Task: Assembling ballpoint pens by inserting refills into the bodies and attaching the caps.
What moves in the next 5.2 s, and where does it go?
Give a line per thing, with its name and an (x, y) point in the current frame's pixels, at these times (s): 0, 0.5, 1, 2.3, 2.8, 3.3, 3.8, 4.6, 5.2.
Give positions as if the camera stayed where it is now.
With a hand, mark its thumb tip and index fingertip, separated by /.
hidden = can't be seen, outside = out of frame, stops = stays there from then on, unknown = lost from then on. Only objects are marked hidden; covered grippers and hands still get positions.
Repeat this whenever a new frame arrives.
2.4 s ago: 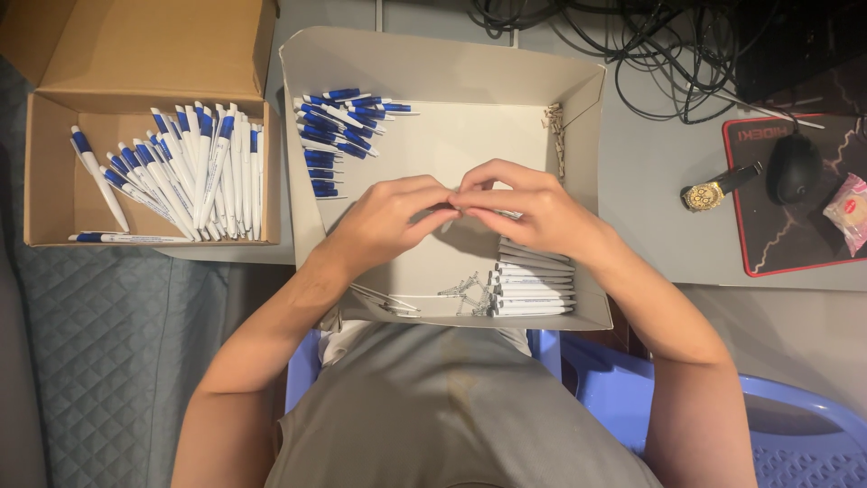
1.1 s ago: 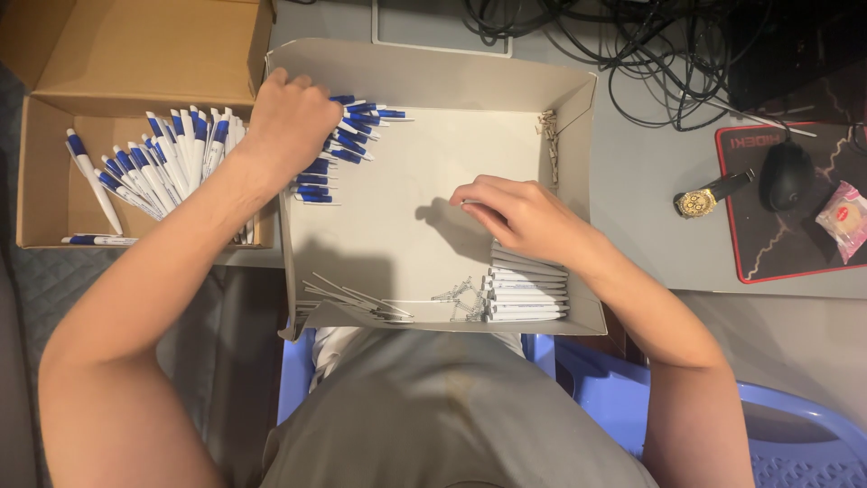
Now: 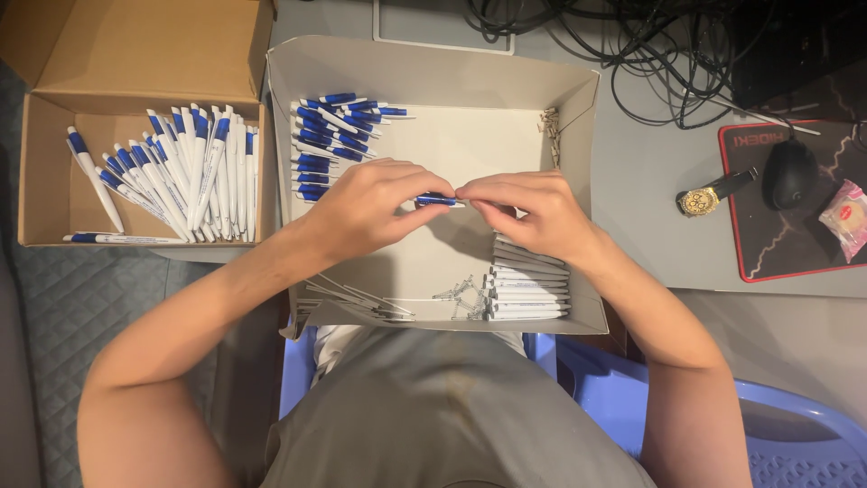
white pen barrel: hidden (491, 206) (491, 209) (482, 221) (486, 238) stops
blue and white pen cap section: (433, 201) (440, 204) (442, 209) (414, 218) (427, 230) (427, 237) stops
left hand: (443, 204)/(453, 196) (449, 207)/(455, 201) (449, 214)/(457, 205) (428, 221)/(438, 216) (433, 238)/(437, 232) (443, 253)/(456, 235) (438, 233)/(441, 240) (445, 246)/(445, 242) (441, 238)/(439, 245)
right hand: (476, 194)/(461, 201) (472, 207)/(456, 187) (469, 213)/(455, 191) (527, 228)/(509, 214) (529, 245)/(508, 236) (521, 248)/(502, 243) (517, 249)/(501, 234) (523, 239)/(514, 251) (521, 248)/(511, 233)

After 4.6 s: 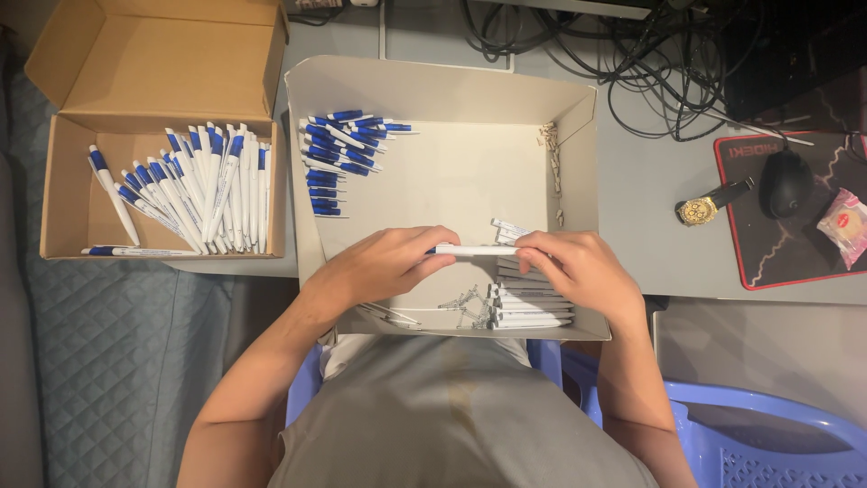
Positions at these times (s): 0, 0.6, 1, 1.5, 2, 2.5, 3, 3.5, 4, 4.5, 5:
right hand: (525, 249)/(516, 261) (523, 258)/(513, 243) (524, 258)/(514, 250) (526, 252)/(514, 258) (524, 259)/(511, 247) (525, 254)/(511, 252) (526, 252)/(515, 262) (525, 259)/(513, 246) (525, 256)/(512, 253) (523, 253)/(513, 264) (521, 261)/(512, 255)

